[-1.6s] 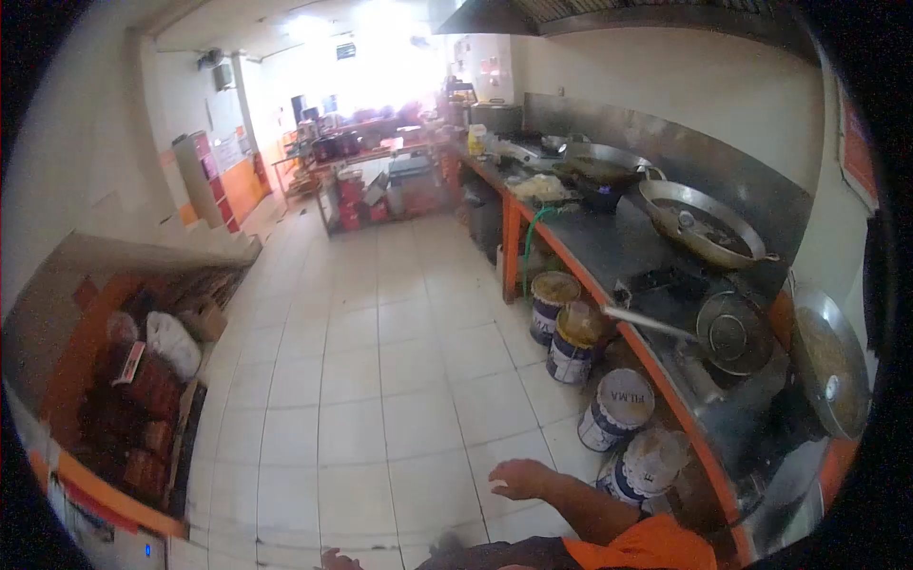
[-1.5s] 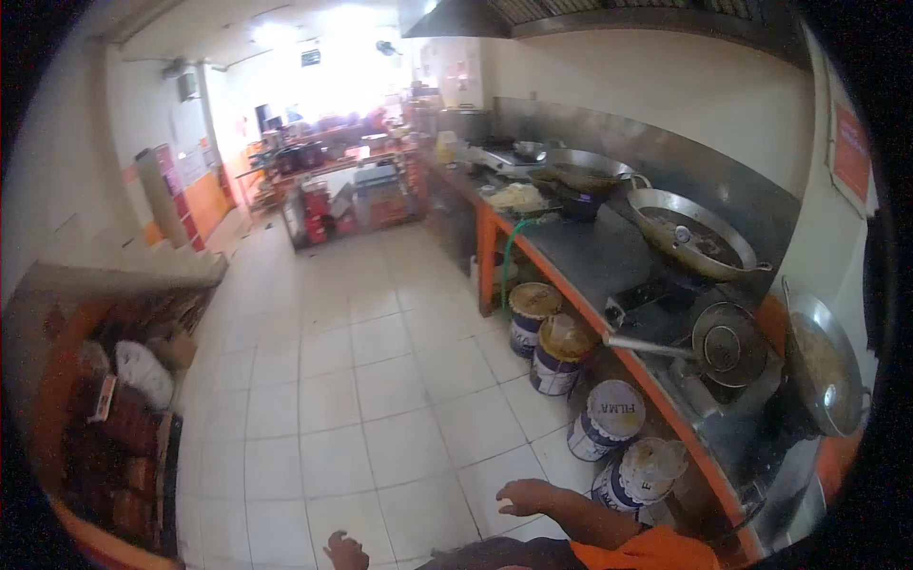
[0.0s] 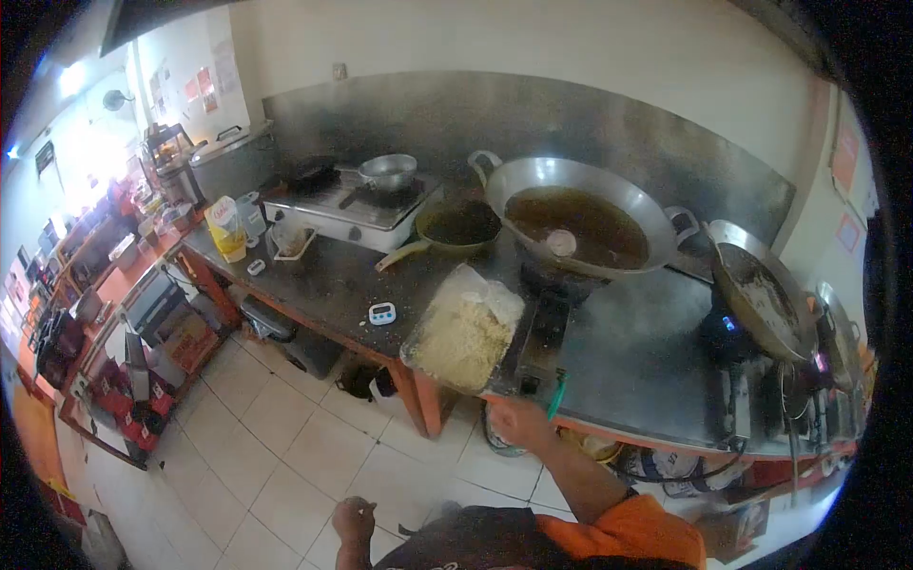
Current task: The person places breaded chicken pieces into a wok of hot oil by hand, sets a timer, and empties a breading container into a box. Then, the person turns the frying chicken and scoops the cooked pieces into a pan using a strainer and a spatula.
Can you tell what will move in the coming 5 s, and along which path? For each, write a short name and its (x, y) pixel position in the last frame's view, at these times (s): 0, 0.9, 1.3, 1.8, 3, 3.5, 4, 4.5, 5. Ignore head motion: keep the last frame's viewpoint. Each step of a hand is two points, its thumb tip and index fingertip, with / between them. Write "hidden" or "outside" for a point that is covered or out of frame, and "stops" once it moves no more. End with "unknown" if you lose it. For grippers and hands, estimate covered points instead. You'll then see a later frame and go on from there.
clear plastic sheet: (479, 294) (479, 294) (479, 294) (479, 294) (469, 280) (477, 291) (480, 291) (470, 270) (450, 251)
breaded chicken piece: hidden (492, 302) (536, 219) hidden (533, 230) stops
left hand: (369, 508)/(363, 508) (324, 367)/(320, 367) (335, 369)/(330, 364) (325, 371)/(321, 370) (448, 296)/(451, 287) (458, 293)/(459, 294) (455, 278)/(456, 277) (448, 262)/(443, 259) (330, 329)/(329, 328)
right hand: (495, 418)/(499, 414) (475, 268)/(483, 263) (513, 191)/(520, 190) (451, 322)/(451, 307) (471, 294)/(475, 289) (452, 307)/(456, 298) (449, 309)/(450, 306) (435, 342)/(445, 318) (446, 353)/(457, 335)

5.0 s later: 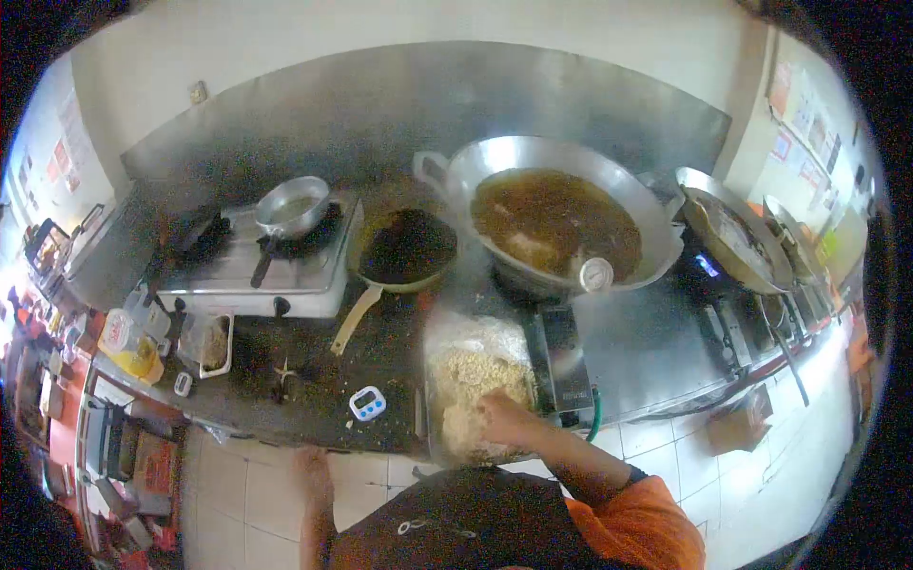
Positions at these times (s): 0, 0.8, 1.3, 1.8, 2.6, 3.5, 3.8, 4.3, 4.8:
breaded chicken piece: (462, 426) (587, 214) hidden hidden hidden hidden hidden hidden hidden
breaded chicken piece: hidden hidden hidden (470, 394) (518, 215) hidden hidden hidden hidden
breaded chicken piece: hidden hidden hidden hidden hidden (468, 371) (474, 367) (541, 210) hidden
left hand: (321, 456)/(319, 455) (314, 471)/(312, 474) (309, 478)/(306, 476) (310, 477)/(311, 480) (306, 495)/(306, 497) (311, 491)/(310, 491) (306, 496)/(306, 497) (310, 488)/(313, 490) (317, 486)/(316, 488)
right hand: (479, 433)/(479, 405) (608, 211)/(604, 196) (500, 366)/(495, 354) (487, 411)/(494, 395) (514, 194)/(516, 194) (467, 361)/(474, 353) (470, 350)/(482, 341) (569, 193)/(582, 198) (586, 175)/(590, 177)

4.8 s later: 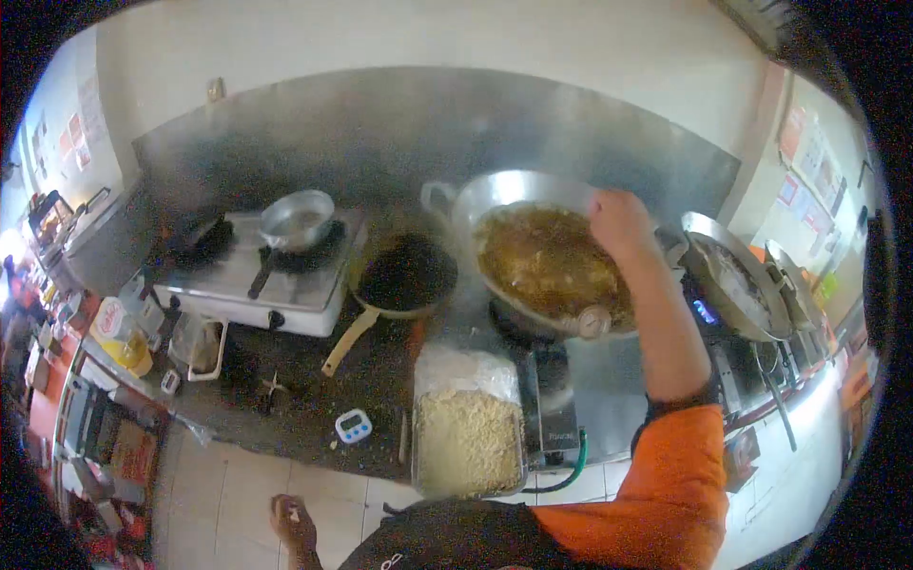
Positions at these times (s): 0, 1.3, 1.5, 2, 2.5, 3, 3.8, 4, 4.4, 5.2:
breaded chicken piece: hidden (477, 408) (476, 407) (530, 247) (535, 255) (535, 255) hidden hidden hidden hidden
breaded chicken piece: hidden hidden hidden hidden hidden hidden (482, 432) (516, 369) (585, 269) (585, 277)
right hand: (593, 221)/(597, 223) (484, 413)/(471, 396) (488, 401)/(484, 380) (533, 223)/(540, 210) (470, 424)/(464, 423) (463, 404)/(455, 394) (488, 421)/(473, 413) (531, 363)/(515, 349) (591, 257)/(584, 246) (477, 429)/(464, 422)

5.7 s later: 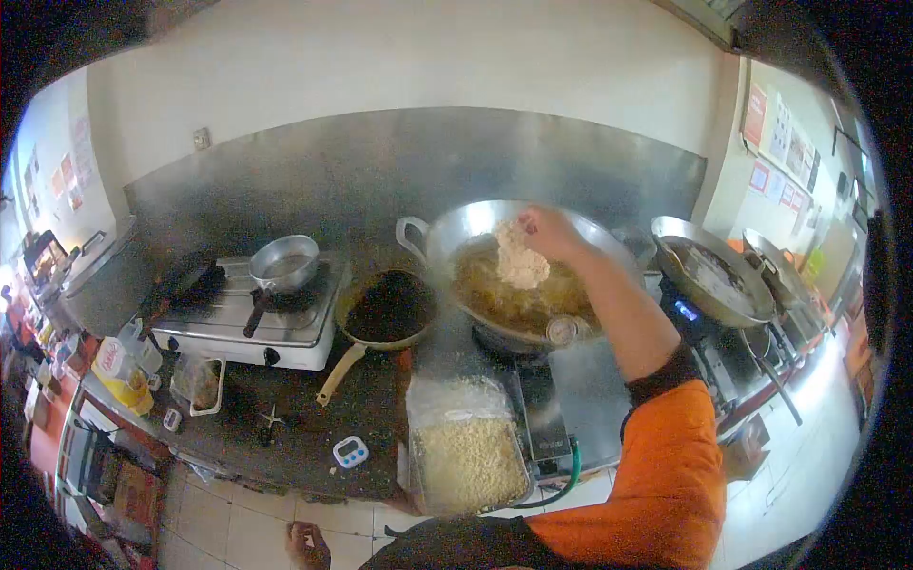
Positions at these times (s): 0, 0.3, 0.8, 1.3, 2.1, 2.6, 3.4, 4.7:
breaded chicken piece: (519, 258) (521, 277) hidden hidden hidden hidden hidden hidden
breaded chicken piece: hidden hidden hidden hidden (432, 442) (434, 436) (521, 277) hidden
right hand: (522, 239)/(521, 225) (521, 223)/(520, 217) (430, 466)/(420, 428) (431, 457)/(413, 422) (435, 446)/(427, 425) (431, 428)/(444, 420) (521, 269)/(535, 260) (450, 462)/(433, 449)

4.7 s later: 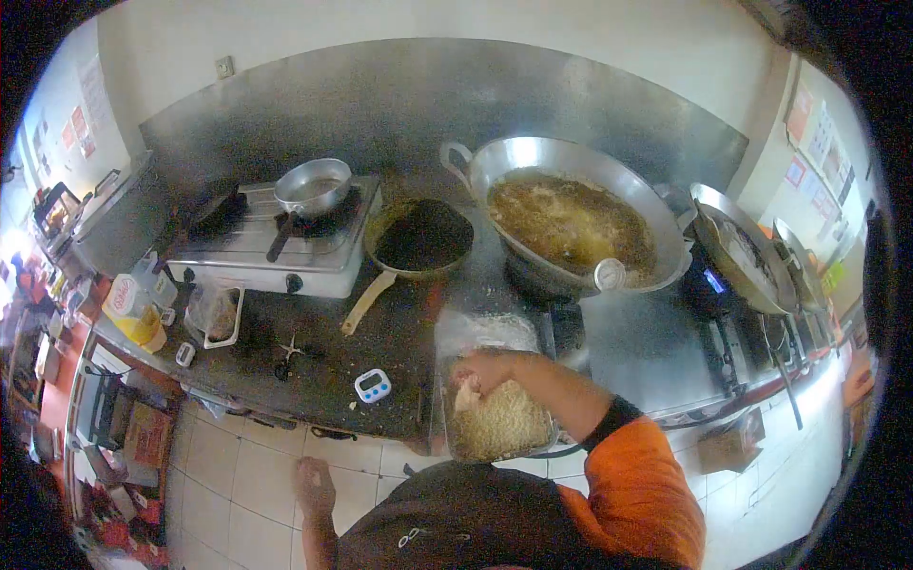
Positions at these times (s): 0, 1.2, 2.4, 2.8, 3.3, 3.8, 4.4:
breaded chicken piece: (466, 395) (557, 290) hidden hidden hidden hidden hidden
breaded chicken piece: hidden hidden hidden hidden (494, 352) (495, 389) (508, 365)
left hand: (322, 466)/(322, 467) (326, 467)/(326, 470) (321, 466)/(320, 469) (330, 451)/(328, 451) (322, 452)/(321, 454) (330, 450)/(328, 450) (343, 446)/(339, 442)
right hand: (476, 403)/(459, 387) (556, 265)/(555, 235) (500, 405)/(521, 391) (496, 367)/(506, 358) (504, 356)/(510, 349) (501, 401)/(503, 375) (519, 360)/(520, 350)

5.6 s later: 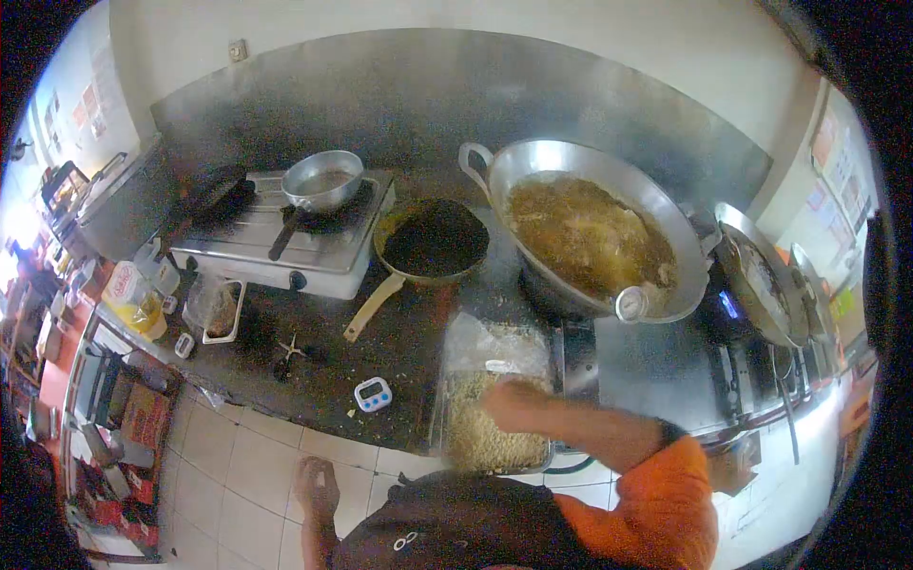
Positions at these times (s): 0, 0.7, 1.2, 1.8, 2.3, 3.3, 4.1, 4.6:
breaded chicken piece: hidden (488, 367) (482, 417) (508, 428) (574, 214) (575, 239) hidden hidden
breaded chicken piece: hidden hidden hidden hidden (507, 436) (519, 412) (572, 243) (570, 239)
right hand: (496, 407)/(490, 401) (497, 376)/(496, 369) (496, 450)/(487, 405) (522, 414)/(515, 391) (587, 201)/(586, 187) (508, 418)/(522, 397) (590, 263)/(594, 262) (525, 437)/(502, 377)

